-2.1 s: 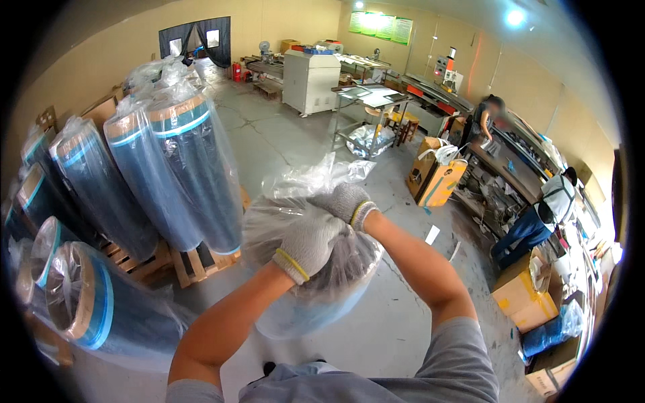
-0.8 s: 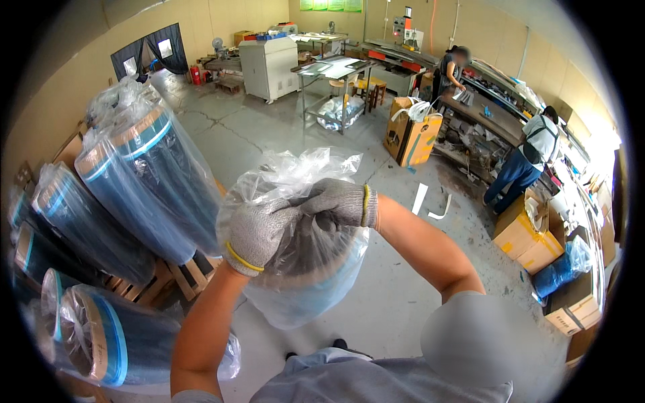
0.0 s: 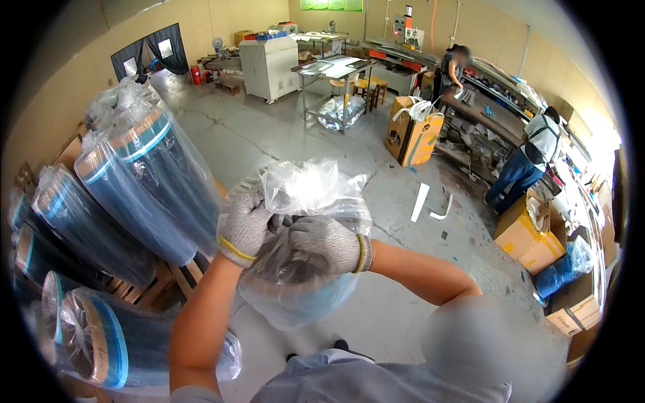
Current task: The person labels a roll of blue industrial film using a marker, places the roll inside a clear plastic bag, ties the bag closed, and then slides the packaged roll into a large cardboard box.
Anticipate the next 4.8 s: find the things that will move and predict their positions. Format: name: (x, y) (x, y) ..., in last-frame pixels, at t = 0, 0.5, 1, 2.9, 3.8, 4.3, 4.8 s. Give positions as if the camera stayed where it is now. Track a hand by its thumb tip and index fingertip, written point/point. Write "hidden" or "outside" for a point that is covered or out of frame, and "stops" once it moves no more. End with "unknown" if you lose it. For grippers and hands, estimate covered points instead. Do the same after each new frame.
blue film roll in clear plastic bag: (299, 252) (294, 248) (298, 253) (303, 245) (311, 243) (343, 171) (316, 110)
left hand: (278, 197)/(283, 196) (284, 225)/(287, 218) (305, 222)/(309, 207) (281, 200)/(280, 186) (345, 308)/(339, 292) (334, 135)/(332, 125) (347, 119)/(341, 111)
right hand: (300, 260)/(287, 247) (297, 213)/(297, 208) (335, 193)/(334, 214) (298, 198)/(297, 193) (395, 236)/(392, 241) (409, 168)/(407, 161) (359, 94)/(359, 101)

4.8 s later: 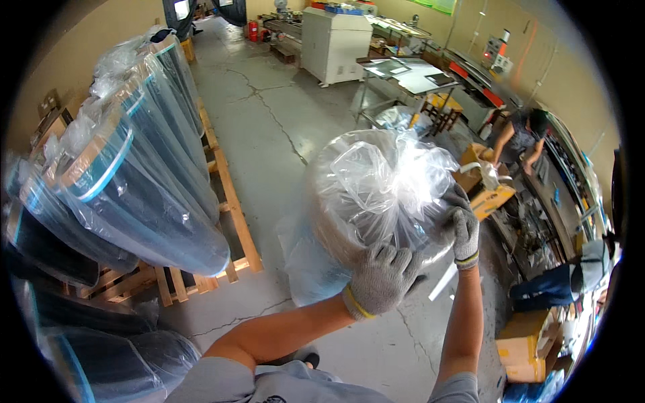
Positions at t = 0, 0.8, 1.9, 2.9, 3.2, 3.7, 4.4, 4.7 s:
blue film roll in clear plastic bag: (365, 217) (330, 69) (281, 29) (255, 18) (245, 19) (234, 19) (212, 20) (197, 27)
left hand: (412, 283)/(409, 256) (330, 59)/(328, 52) (283, 33)/(280, 29) (258, 19)/(255, 17) (255, 18)/(252, 16) (231, 15)/(229, 13) (220, 17)/(217, 16) (207, 21)/(204, 21)
right hand: (457, 215)/(449, 220) (360, 95)/(357, 92) (297, 36)/(292, 34) (269, 19)/(267, 18) (257, 16)/(255, 16) (244, 15)/(242, 15) (223, 16)/(221, 17) (203, 21)/(202, 22)

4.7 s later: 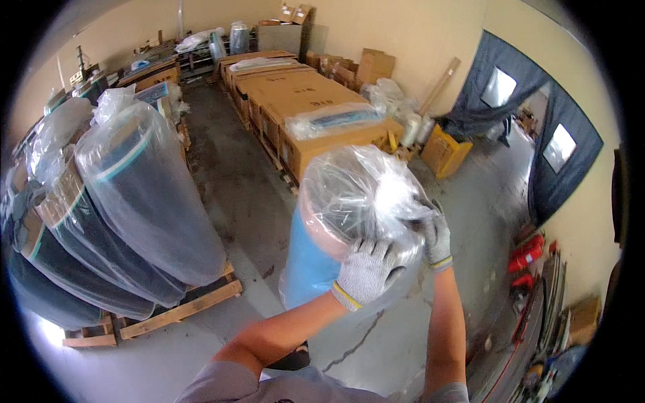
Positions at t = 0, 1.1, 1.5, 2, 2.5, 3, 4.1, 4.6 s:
blue film roll in clear plastic bag: (348, 224) (279, 96) (259, 83) (244, 65) (224, 63) (215, 53) (206, 44) (203, 44)
left hand: (395, 268)/(391, 246) (298, 98)/(293, 91) (260, 76)/(258, 74) (241, 63)/(241, 60) (240, 61)/(237, 59) (213, 52)/(213, 50) (199, 43)/(198, 42) (197, 44)/(196, 42)
right hand: (420, 223)/(418, 213) (310, 87)/(307, 88) (273, 74)/(272, 71) (258, 62)/(256, 61) (250, 54)/(250, 56) (227, 49)/(226, 49) (207, 44)/(207, 43) (203, 42)/(204, 40)

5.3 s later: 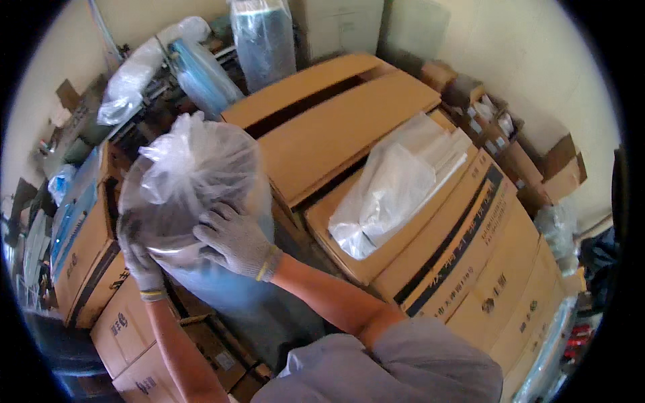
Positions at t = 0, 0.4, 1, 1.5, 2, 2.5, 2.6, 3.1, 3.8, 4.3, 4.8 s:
blue film roll in clear plastic bag: (207, 217) (204, 193) (285, 181) (304, 192) (315, 189) (288, 205) (280, 202) (306, 160) (327, 150) (325, 141) (332, 129)
left hand: (133, 239)/(131, 218) (140, 201)/(133, 186) (218, 310)/(212, 312) (217, 274)/(202, 269) (207, 271)/(217, 267) (163, 226)/(170, 223) (163, 203)/(171, 202) (282, 108)/(283, 104) (237, 189)/(239, 195) (238, 144)/(243, 157) (205, 150)/(209, 154)
right hand: (202, 258)/(197, 233) (168, 198)/(170, 173) (294, 102)/(299, 92) (314, 77)/(329, 77) (387, 80)/(398, 92) (386, 112)/(390, 115) (373, 111)/(380, 112) (296, 161)/(305, 137) (268, 167)/(283, 150) (241, 162)/(249, 136) (259, 138)/(264, 121)

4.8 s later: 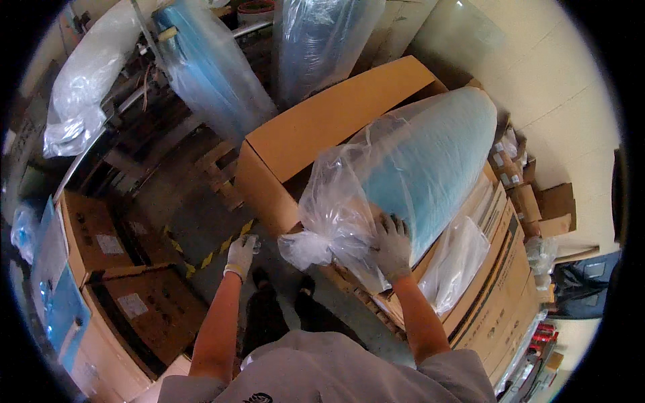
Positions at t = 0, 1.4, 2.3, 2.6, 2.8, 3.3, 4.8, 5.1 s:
blue film roll in clear plastic bag: (403, 181) (397, 172) (338, 123) stops
large cardboard box: (338, 139) (341, 132) (351, 156) (346, 156) (347, 151) (347, 151) (356, 157) (360, 151)
left hand: (257, 236)/(261, 237) (232, 101)/(231, 98) (232, 100)/(235, 99) (226, 105)/(226, 103) (232, 104)/(230, 101) (238, 145)/(230, 137) (322, 175)/(298, 154) (316, 186)/(297, 162)
right hand: (372, 247)/(378, 219) (378, 247)/(383, 220) (329, 259)/(350, 251) (329, 257)/(349, 248) (330, 229)/(342, 222) (251, 114)/(258, 98) (399, 128)/(392, 125) (319, 145)/(318, 122)

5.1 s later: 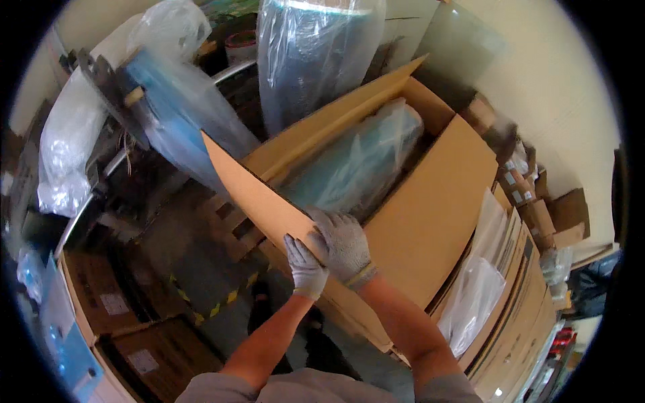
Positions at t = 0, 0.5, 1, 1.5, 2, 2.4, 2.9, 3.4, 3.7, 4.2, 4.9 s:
large cardboard box: (368, 201) (365, 203) (369, 204) (379, 203) (377, 203) (378, 202) (393, 210) (399, 211) (399, 211) (399, 211) hidden
left hand: (321, 260)/(298, 237) (215, 135)/(226, 142) (235, 155)/(248, 152) (252, 177)/(264, 164) (252, 288)/(253, 279) (247, 294)/(246, 287) (302, 302)/(310, 294) (424, 354)/(420, 360) (450, 388)/(446, 394) outside outside
right hand: (319, 235)/(317, 207) (327, 242)/(331, 223) (348, 252)/(351, 235) (355, 282)/(370, 272) (369, 344)/(372, 339) (379, 335)/(381, 333) (354, 309)/(363, 288) (438, 392)/(443, 371) outside outside unknown

